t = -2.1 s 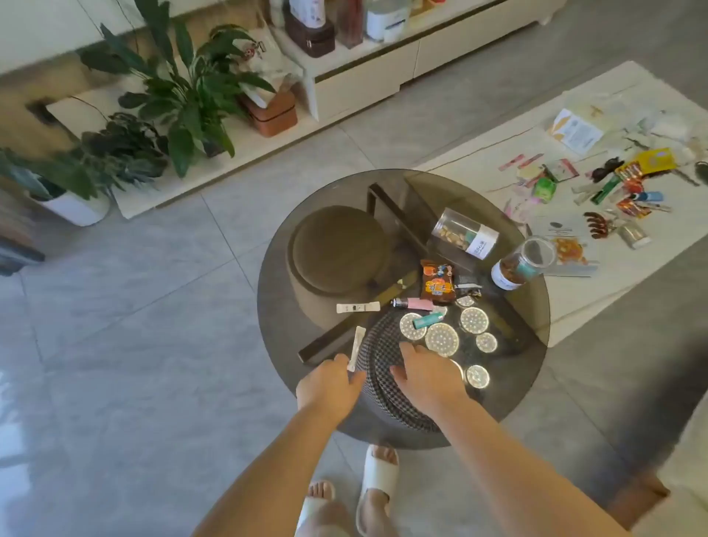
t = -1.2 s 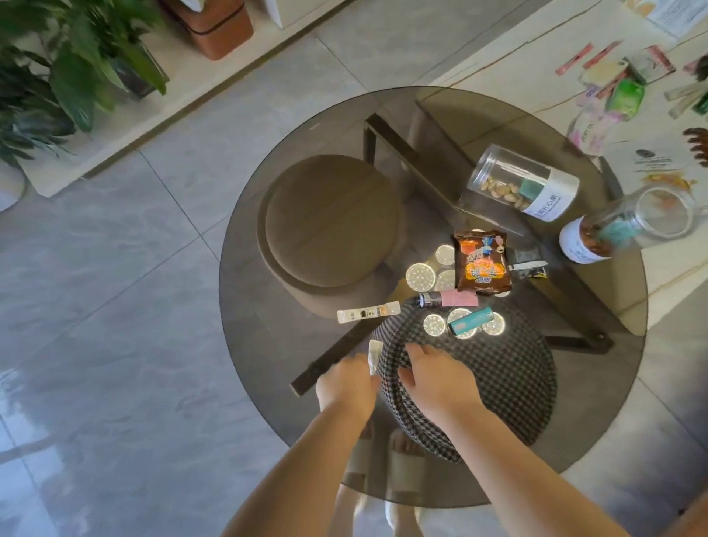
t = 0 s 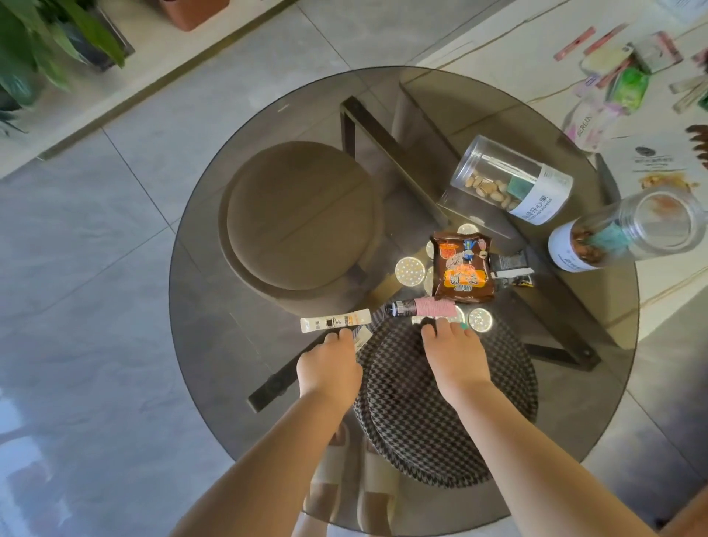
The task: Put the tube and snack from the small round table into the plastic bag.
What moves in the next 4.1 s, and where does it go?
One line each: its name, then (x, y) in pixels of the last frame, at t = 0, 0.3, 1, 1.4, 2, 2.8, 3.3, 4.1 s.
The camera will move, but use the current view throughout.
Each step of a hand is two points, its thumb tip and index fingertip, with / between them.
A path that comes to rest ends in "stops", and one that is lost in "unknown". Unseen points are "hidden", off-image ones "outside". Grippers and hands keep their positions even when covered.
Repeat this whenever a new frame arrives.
white stick sachet: (361, 337) (358, 337) (353, 338) (372, 332) (528, 412) outside hidden outside
white printed stick sachet: (335, 321) (335, 321) (351, 319) (373, 330) (571, 445) hidden hidden hidden
teal tube: (461, 326) (415, 346) (403, 324) (420, 342) (655, 526) hidden hidden hidden
pink and black tube: (424, 308) (424, 308) (422, 311) (419, 330) outside hidden hidden hidden
left hand: (350, 351)/(346, 340) (342, 329)/(339, 324) (330, 334)/(335, 312) (362, 333)/(350, 326) (550, 480)/(531, 461) unknown
right hand: (445, 366)/(428, 331) (433, 355)/(426, 338) (428, 347)/(412, 294) (412, 344)/(428, 344) (609, 533)/(597, 518) unknown

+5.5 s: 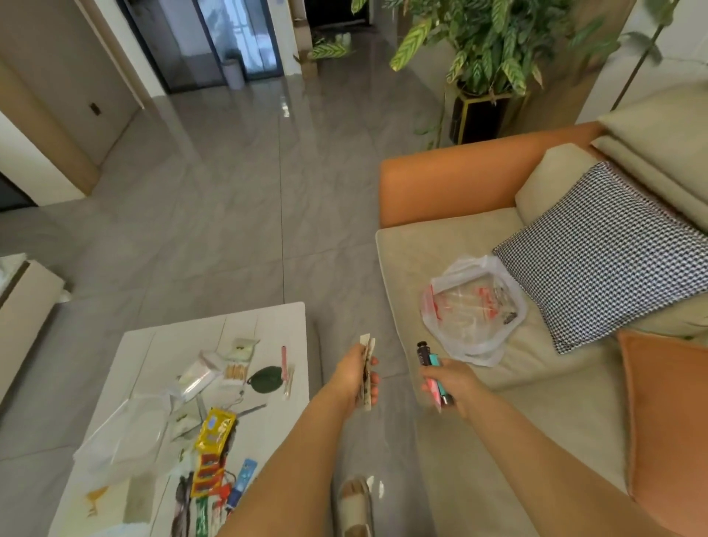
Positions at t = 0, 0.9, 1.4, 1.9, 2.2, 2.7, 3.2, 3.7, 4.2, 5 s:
white stick sachet: (368, 371) (437, 276) (464, 277) (467, 292) hidden hidden hidden hidden hidden hidden
white printed stick sachet: (365, 365) (433, 286) (456, 286) (457, 296) (458, 301) (458, 301) (458, 301) hidden hidden hidden
teal tube: (435, 361) (481, 305) (497, 313) (475, 319) (463, 311) stops
pink and black tube: (430, 376) (471, 315) (486, 320) (470, 309) (461, 296) stops
left hand: (361, 347)/(378, 367) (444, 265)/(443, 276) (469, 279)/(463, 285) (469, 298)/(469, 297) (468, 297)/(464, 294) (432, 286)/(425, 287) (324, 336)/(321, 348) (199, 505)/(202, 531) outside unknown
right hand: (422, 375)/(421, 374) (467, 299)/(465, 300) (488, 306)/(485, 307) (481, 307)/(483, 307) (486, 308)/(490, 308) (449, 289)/(449, 287) (351, 326)/(359, 327) (218, 474)/(225, 459) outside outside

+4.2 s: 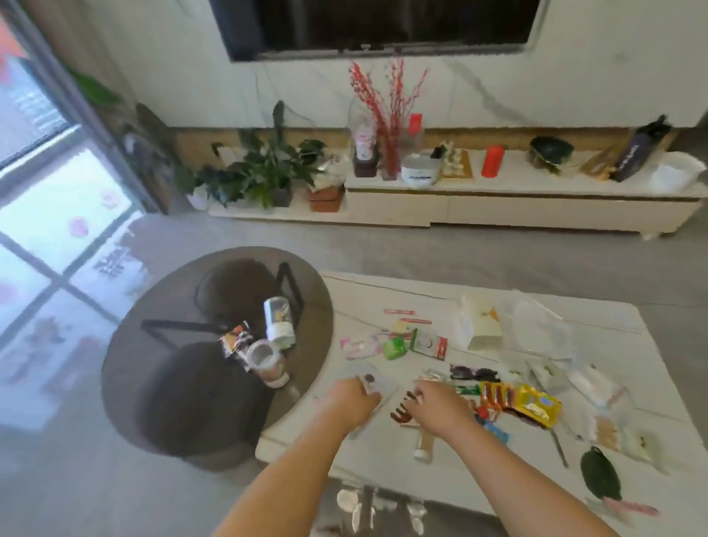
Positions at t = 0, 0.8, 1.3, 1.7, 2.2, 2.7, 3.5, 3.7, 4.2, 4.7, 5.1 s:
brown and orange snack bag: (236, 339) (236, 339) (236, 339) (236, 339) (236, 339) (238, 344) (228, 309) (255, 323) (357, 373) outside outside
small black snack packet: (246, 360) (246, 360) (246, 360) (246, 360) (246, 360) (242, 362) (254, 331) (275, 343) (404, 435) outside outside
left hand: (376, 390)/(362, 393) (172, 391)/(166, 407) (179, 352)/(178, 362) (207, 335)/(206, 340) (225, 338)/(222, 327) (234, 347)/(225, 335) (220, 303)/(217, 300) (243, 315)/(244, 311) (342, 373)/(340, 365) outside/(524, 528) outside
right hand: (405, 399)/(416, 402) (204, 386)/(218, 386) (201, 359)/(219, 351) (209, 348)/(228, 338) (230, 355)/(248, 341) (240, 361)/(251, 350) (230, 322)/(253, 322) (249, 337)/(262, 342) (367, 427)/(390, 432) outside outside

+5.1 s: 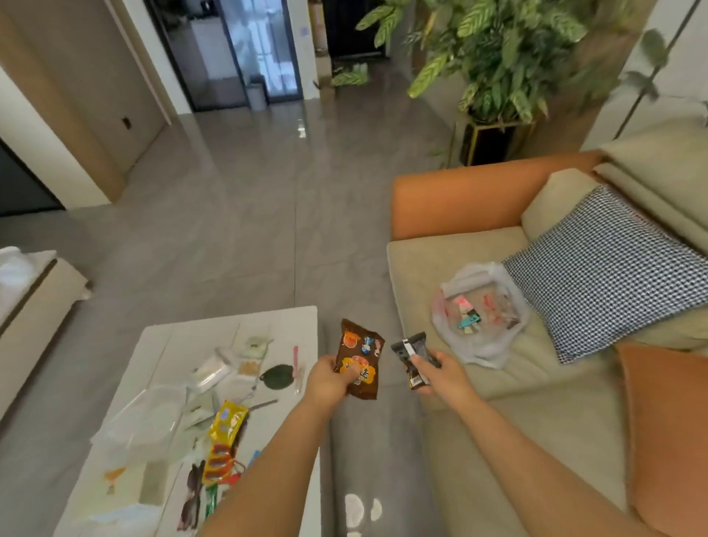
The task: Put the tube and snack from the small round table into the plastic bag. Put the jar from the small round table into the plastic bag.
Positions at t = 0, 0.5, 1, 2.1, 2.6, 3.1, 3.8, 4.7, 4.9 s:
brown and orange snack bag: (360, 359) (419, 320) (457, 313) (478, 312) stops
small black snack packet: (414, 358) (468, 336) (505, 328) (468, 314) (468, 314) (468, 314) hidden hidden hidden
left hand: (359, 364)/(345, 359) (427, 315)/(413, 314) (466, 293)/(455, 295) (485, 291)/(480, 292) (447, 326)/(436, 328) (327, 426)/(317, 438) outside outside outside
right hand: (411, 358)/(412, 352) (470, 329)/(478, 326) (507, 316)/(510, 320) (505, 300)/(508, 300) (476, 332)/(478, 333) (357, 411)/(373, 414) outside outside outside

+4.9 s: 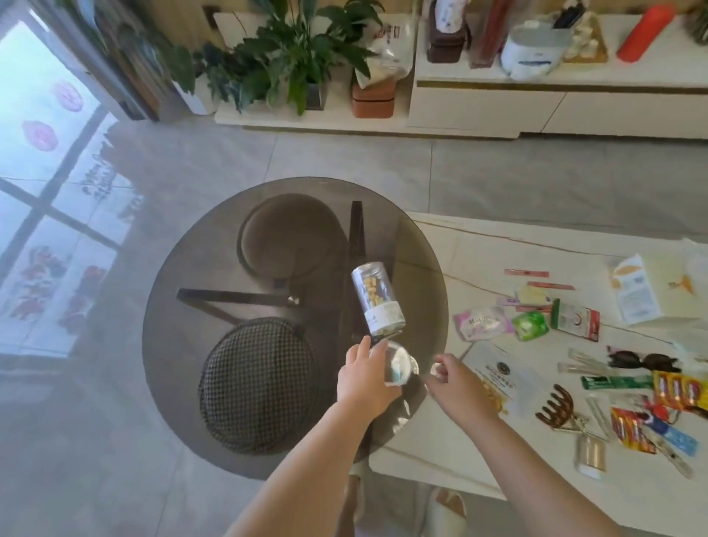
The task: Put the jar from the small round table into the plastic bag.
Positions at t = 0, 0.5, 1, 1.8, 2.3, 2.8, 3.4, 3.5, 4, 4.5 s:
clear jar of pistachios: (378, 299) (378, 299) (372, 294) (401, 313) (594, 417) outside hidden hidden hidden hidden
clear jar of brown nuts: (392, 365) (384, 365) (331, 311) (341, 305) (526, 352) outside hidden hidden hidden hidden
left hand: (400, 387)/(384, 337) (390, 383)/(383, 331) (340, 323)/(322, 279) (353, 317)/(337, 269) (558, 388)/(548, 301) outside unknown
right hand: (422, 371)/(430, 358) (396, 338)/(404, 325) (360, 314)/(387, 289) (378, 319)/(416, 294) (584, 445)/(628, 405) outside unknown

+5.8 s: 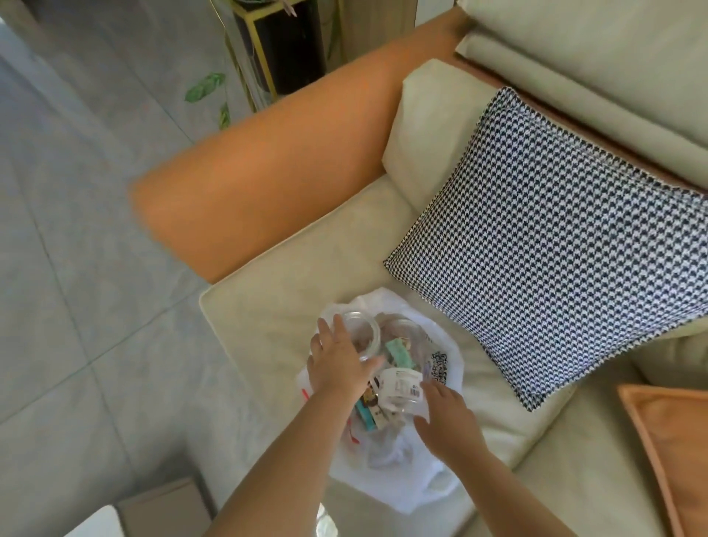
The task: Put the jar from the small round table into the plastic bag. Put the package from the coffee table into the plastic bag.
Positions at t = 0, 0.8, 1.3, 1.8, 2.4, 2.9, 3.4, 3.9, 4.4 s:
clear jar of brown nuts: (356, 343) (355, 359) (355, 359) hidden hidden hidden hidden hidden hidden
left hand: (380, 352)/(335, 310) outside outside unknown
right hand: (417, 408)/(420, 376) outside/(397, 533) outside unknown

